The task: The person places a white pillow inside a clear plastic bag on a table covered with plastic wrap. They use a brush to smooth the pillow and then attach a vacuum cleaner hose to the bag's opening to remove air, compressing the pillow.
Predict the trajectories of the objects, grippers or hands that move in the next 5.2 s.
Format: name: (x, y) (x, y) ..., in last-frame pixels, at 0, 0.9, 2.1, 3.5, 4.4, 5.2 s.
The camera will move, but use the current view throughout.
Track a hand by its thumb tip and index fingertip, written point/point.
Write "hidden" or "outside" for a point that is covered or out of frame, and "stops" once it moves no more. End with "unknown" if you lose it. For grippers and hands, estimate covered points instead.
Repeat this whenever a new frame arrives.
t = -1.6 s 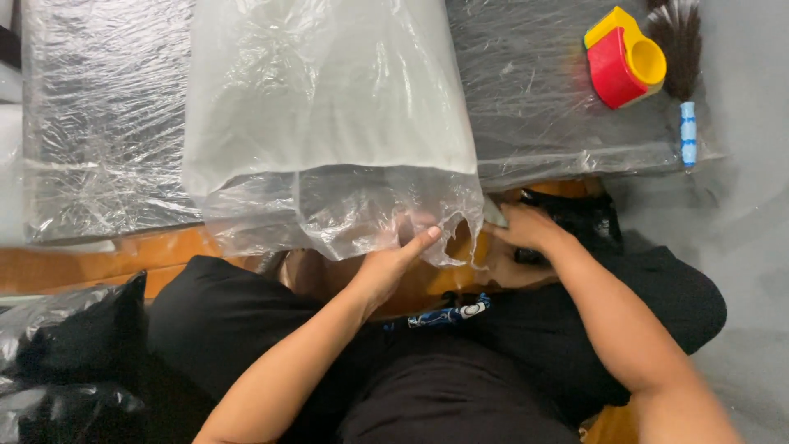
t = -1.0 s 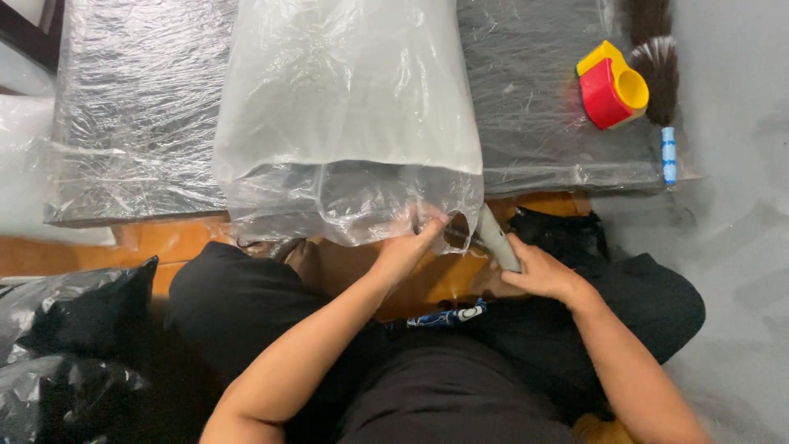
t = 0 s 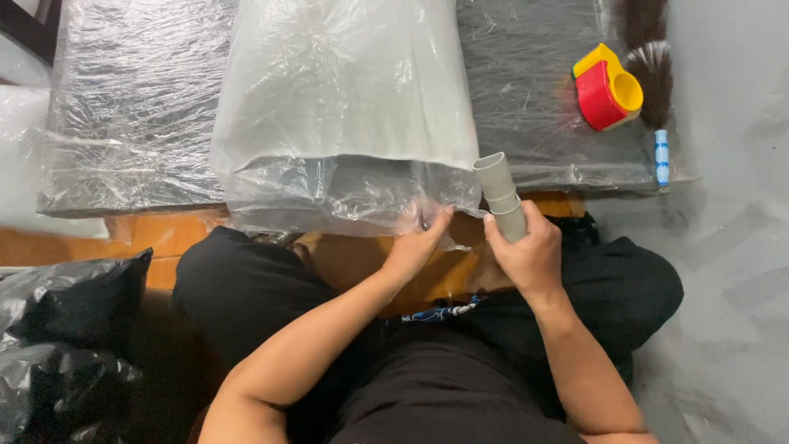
vacuum hose with grey nozzle: (507, 210) (484, 245) (485, 245) (483, 239) stops
left hand: (451, 217)/(441, 221) (463, 207)/(439, 208) (441, 235)/(440, 238) (463, 222)/(454, 203) (458, 207)/(456, 207) (462, 233)/(459, 221)
right hand: (481, 220)/(505, 220) (485, 255)/(483, 238) (488, 254)/(479, 237) (483, 245)/(478, 206) (477, 244)/(474, 202) (476, 233)/(476, 196)

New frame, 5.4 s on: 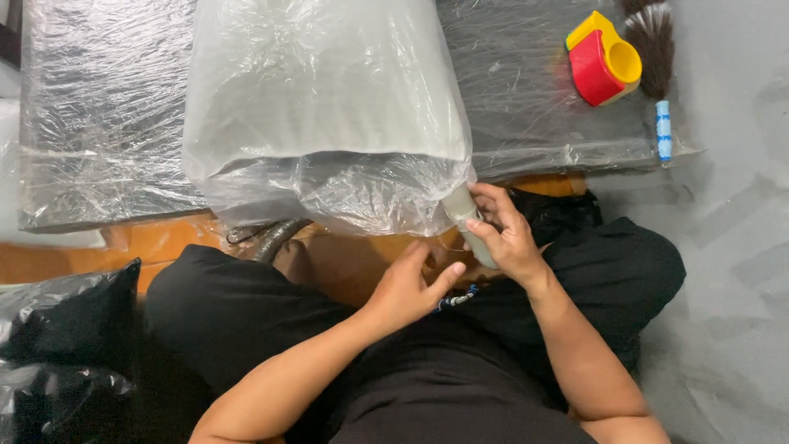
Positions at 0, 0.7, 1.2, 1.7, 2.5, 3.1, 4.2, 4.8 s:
left hand: (457, 263)/(438, 254) (435, 206)/(435, 193) (428, 193)/(434, 202) (431, 207)/(430, 229) (431, 190)/(427, 193) (438, 195)/(435, 193) (448, 195)/(454, 181) (456, 203)/(461, 197)

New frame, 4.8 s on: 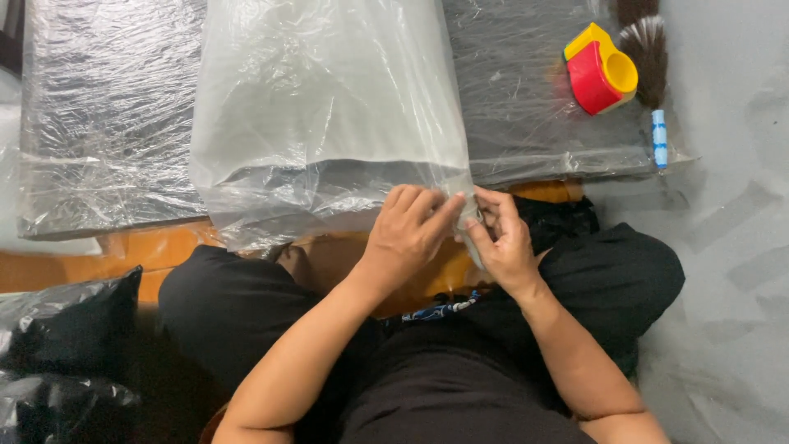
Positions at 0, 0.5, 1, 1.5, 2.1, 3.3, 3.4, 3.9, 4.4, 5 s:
white pillow in clear plastic bag: (328, 91) (328, 87) (327, 84) (328, 82) (326, 81) (327, 88) (329, 84) (329, 81) (330, 62) (329, 48)
vacuum hose with grey nozzle: (470, 228) (469, 222) (466, 220) (459, 218) (460, 216) (459, 216) (459, 213) (456, 210) (455, 206) (442, 197)
left hand: (453, 210)/(458, 205) (437, 219)/(425, 216) (436, 216)/(437, 213) (465, 241)/(462, 228) (463, 223)/(445, 239) (474, 221)/(463, 241) (472, 221)/(462, 241) (463, 229)/(458, 237) (457, 229)/(454, 240) (441, 192)/(463, 202)
right hand: (468, 222)/(473, 188) (473, 214)/(481, 190) (462, 210)/(475, 177) (465, 195)/(471, 192) (475, 198)/(483, 187) (469, 191)/(475, 197) (473, 196)/(481, 204) (462, 208)/(453, 196) (461, 217)/(448, 197) (453, 227)/(446, 208)

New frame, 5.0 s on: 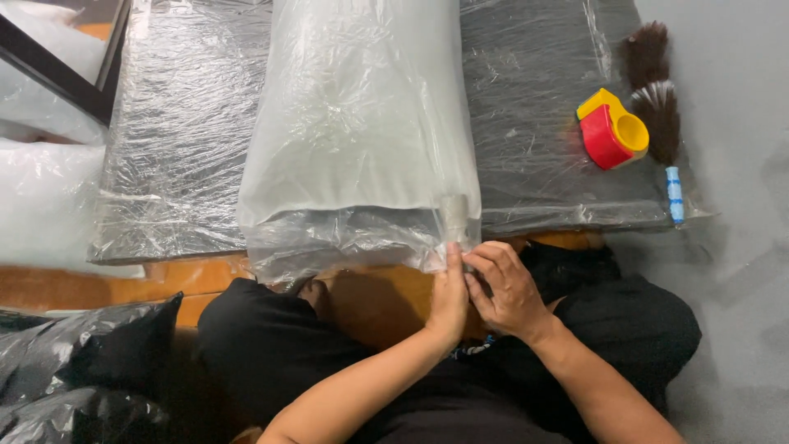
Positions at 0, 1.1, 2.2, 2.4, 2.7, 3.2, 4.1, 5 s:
vacuum hose with grey nozzle: (457, 244) (466, 260) (465, 272) (466, 266) (467, 264) (468, 267) (468, 259) (465, 258)
left hand: (457, 239)/(478, 249) (451, 244)/(454, 244) (467, 260)/(463, 262) (469, 258)/(452, 267) (431, 247)/(420, 260) (398, 239)/(401, 247) (432, 89)/(394, 43) (425, 98)/(391, 46)
right hand: (467, 272)/(461, 254) (450, 233)/(443, 246) (444, 244)/(447, 257) (442, 239)/(459, 254) (445, 240)/(459, 245) (446, 245)/(451, 250) (440, 245)/(434, 243) (440, 247)/(454, 252)

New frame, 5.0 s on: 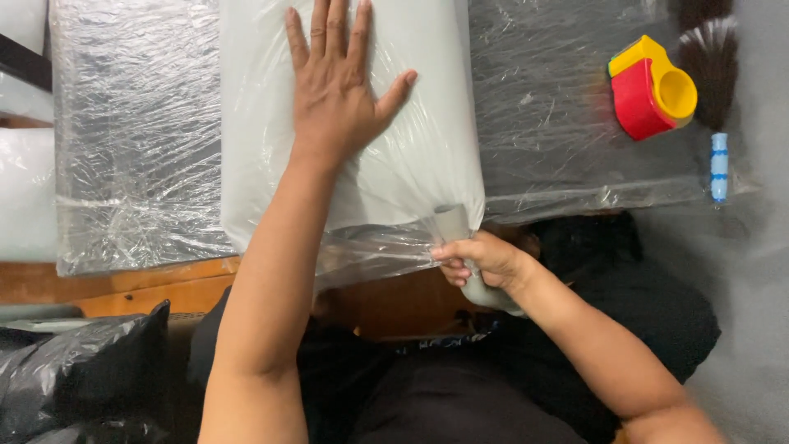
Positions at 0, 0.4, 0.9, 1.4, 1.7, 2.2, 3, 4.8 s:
white pillow in clear plastic bag: (350, 99) (345, 88) (352, 89) (334, 126) (322, 167) (299, 177) (291, 172) (342, 122)
vacuum hose with grey nozzle: (469, 269) (468, 277) (468, 285) (467, 310) (472, 331) (471, 305) (461, 277) (465, 297)
left hand: (415, 70)/outside (414, 78)/(360, 6) (358, 97)/(329, 40) (128, 431)/(106, 406) outside/(140, 443) (267, 421)/(267, 423) outside outside
right hand: (438, 255)/(455, 261) (436, 250)/(440, 262) (439, 258)/(452, 265) (440, 272)/(447, 272) (442, 280)/(416, 264) (443, 239)/(436, 245) (444, 218)/(432, 213) (443, 247)/(463, 261)

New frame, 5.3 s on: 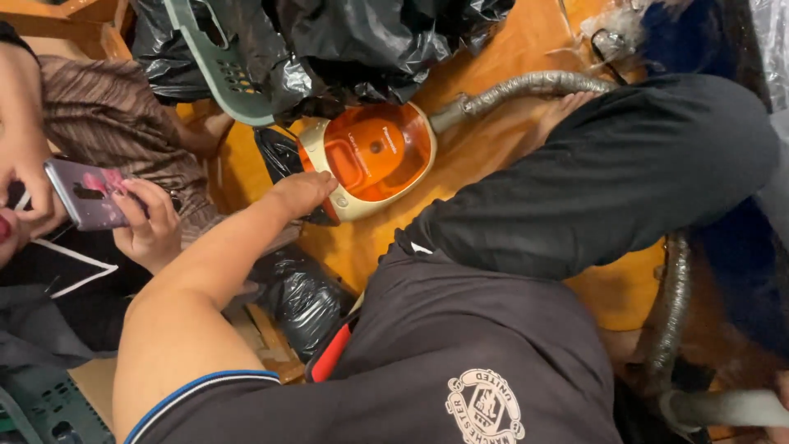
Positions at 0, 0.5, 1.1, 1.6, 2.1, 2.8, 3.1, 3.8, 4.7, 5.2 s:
vacuum hose with grey nozzle: hidden hidden (734, 386) (733, 377) (723, 374) (714, 374) (706, 372) stops
left hand: (325, 198)/(327, 187) (335, 205)/(331, 190) outside/(772, 196) outside outside outside outside outside outside outside

